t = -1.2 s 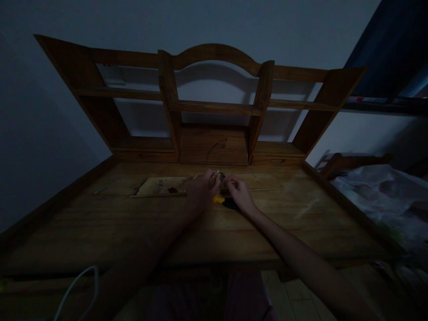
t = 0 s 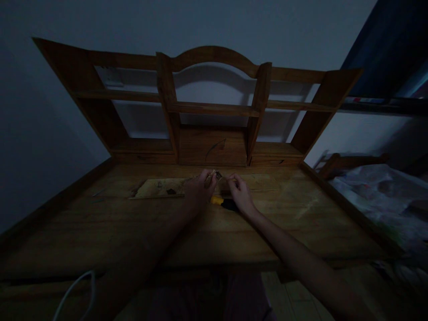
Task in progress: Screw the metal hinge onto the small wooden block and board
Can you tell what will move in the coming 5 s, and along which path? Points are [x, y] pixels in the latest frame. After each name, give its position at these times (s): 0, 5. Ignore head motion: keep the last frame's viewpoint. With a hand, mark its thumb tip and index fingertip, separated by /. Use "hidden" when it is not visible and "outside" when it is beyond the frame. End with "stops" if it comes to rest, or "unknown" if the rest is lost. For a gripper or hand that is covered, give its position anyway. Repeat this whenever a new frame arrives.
right hand: [228, 179]/[228, 183] [262, 173]/[259, 172]

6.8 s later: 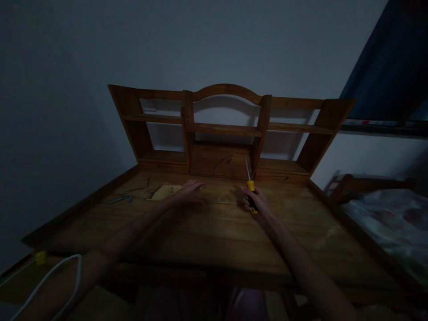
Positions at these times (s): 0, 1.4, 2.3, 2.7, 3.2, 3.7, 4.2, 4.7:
long wooden board: [209, 193] [212, 194] [210, 193] [210, 193] [209, 193] [198, 196] [91, 218] hidden
yellow and black screwdriver: [251, 185] [259, 190] [257, 193] [263, 192] [266, 189] [275, 189] [285, 189] [203, 203]
left hand: [203, 203]/[205, 184] [210, 202]/[214, 188] [210, 203]/[213, 187] [210, 203]/[212, 188] [211, 204]/[212, 187] [204, 208]/[206, 188] [120, 219]/[122, 195] unknown
right hand: [241, 188]/[245, 191] [250, 184]/[251, 197] [250, 185]/[245, 195] [254, 185]/[252, 192] [259, 185]/[257, 189] unknown

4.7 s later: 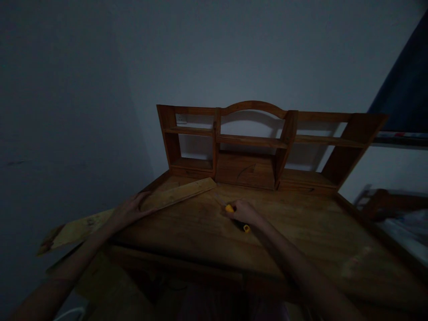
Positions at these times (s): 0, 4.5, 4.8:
yellow and black screwdriver: [229, 210] [188, 197] [188, 197]

